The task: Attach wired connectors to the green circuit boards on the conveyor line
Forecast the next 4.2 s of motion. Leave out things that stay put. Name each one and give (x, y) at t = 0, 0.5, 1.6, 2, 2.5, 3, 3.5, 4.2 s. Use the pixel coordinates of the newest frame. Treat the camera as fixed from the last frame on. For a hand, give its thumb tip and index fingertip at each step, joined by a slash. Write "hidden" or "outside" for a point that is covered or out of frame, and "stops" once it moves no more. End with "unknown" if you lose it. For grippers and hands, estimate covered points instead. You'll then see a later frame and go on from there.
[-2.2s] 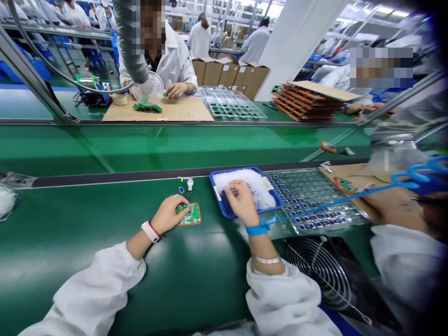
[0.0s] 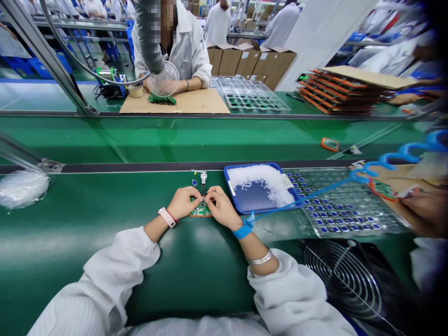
green circuit board in orange case: (201, 209) (204, 208) (167, 149) (58, 147) stops
left hand: (201, 199)/(203, 202) (204, 220)/(206, 197) (187, 165)/(186, 153) (191, 178)/(190, 167) (191, 180)/(190, 170) stops
right hand: (207, 199)/(206, 203) (241, 185)/(237, 186) (257, 188)/(248, 185) (252, 188)/(243, 184) stops

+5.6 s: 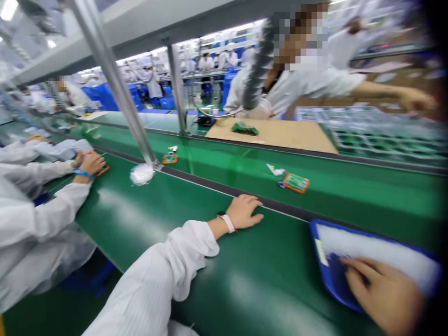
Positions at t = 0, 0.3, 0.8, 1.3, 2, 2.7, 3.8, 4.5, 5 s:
green circuit board in orange case: (296, 183) (296, 183) (296, 183) (281, 172) (323, 241) (295, 264) (287, 257) (288, 258) (282, 257)
left hand: (262, 216)/(262, 205) (276, 197)/(270, 185) (254, 176)/(257, 174) (270, 181)/(257, 167) (272, 235)/(272, 210) (277, 246)/(279, 249) (271, 246)/(272, 246) (276, 244)/(278, 248) (272, 246)/(272, 251)

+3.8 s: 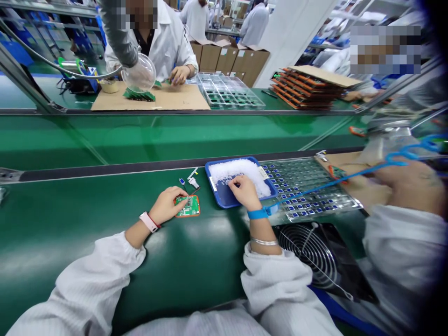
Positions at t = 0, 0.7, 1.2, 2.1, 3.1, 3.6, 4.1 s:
green circuit board in orange case: (188, 206) (185, 209) (185, 209) (188, 146) (136, 147) stops
left hand: (187, 199)/(188, 198) (188, 196)/(191, 198) (188, 199)/(189, 202) (176, 156)/(166, 145) (168, 168)/(165, 157) unknown
right hand: (230, 183)/(230, 188) (193, 196)/(192, 200) (193, 198)/(193, 203) (229, 181)/(226, 181) unknown

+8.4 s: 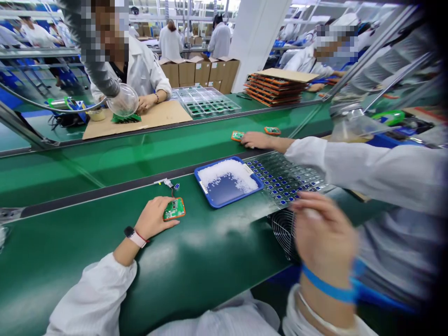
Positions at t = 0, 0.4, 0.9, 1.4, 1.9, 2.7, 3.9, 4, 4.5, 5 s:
left hand: (178, 220)/(175, 201) (182, 216)/(177, 199) (184, 216)/(180, 200) (188, 219)/(185, 203) (186, 221)/(184, 203) (183, 205)/(186, 204) stops

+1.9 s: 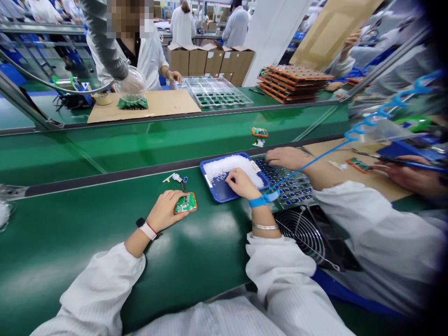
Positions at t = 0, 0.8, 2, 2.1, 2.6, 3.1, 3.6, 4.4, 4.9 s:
green circuit board in orange case: (185, 203) (180, 205) (180, 205) (183, 203) (185, 201) (185, 203) (180, 203) (182, 202) (150, 127)
left hand: (189, 212)/(188, 195) (187, 196)/(190, 196) (187, 198)/(188, 196) (188, 198)/(189, 197) (187, 197)/(189, 197) (187, 197)/(189, 196) (187, 193)/(190, 194) (190, 210)/(188, 194) (156, 144)/(141, 131)
right hand: (229, 180)/(228, 183) (189, 194)/(188, 199) (206, 180)/(206, 184) (222, 172)/(222, 175) (228, 174)/(228, 179) (228, 175)/(228, 179) (191, 191)/(191, 194) (195, 190)/(195, 194) (226, 176)/(226, 180)

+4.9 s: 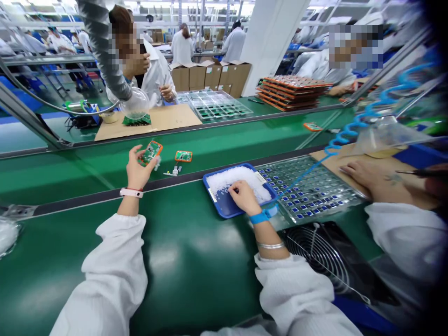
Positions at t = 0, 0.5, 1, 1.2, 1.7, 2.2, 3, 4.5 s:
green circuit board in orange case: (150, 153) (127, 163) stops
green circuit board in orange case: (183, 156) (176, 155) (180, 162) (195, 186) (185, 216) (185, 226) (186, 221) (186, 225)
left hand: (158, 160)/(143, 149) (181, 160)/(169, 150) (182, 172)/(182, 151) (186, 194)/(202, 187) (193, 237)/(197, 227) (188, 213)/(189, 215) (193, 229)/(187, 209) (186, 214)/(188, 217)
right hand: (230, 189)/(230, 193) (231, 190)/(231, 194) (232, 189)/(230, 194) (231, 190)/(229, 194) (203, 205)/(202, 208) (191, 212)/(191, 216) (213, 195)/(211, 199) (192, 213)/(192, 219)

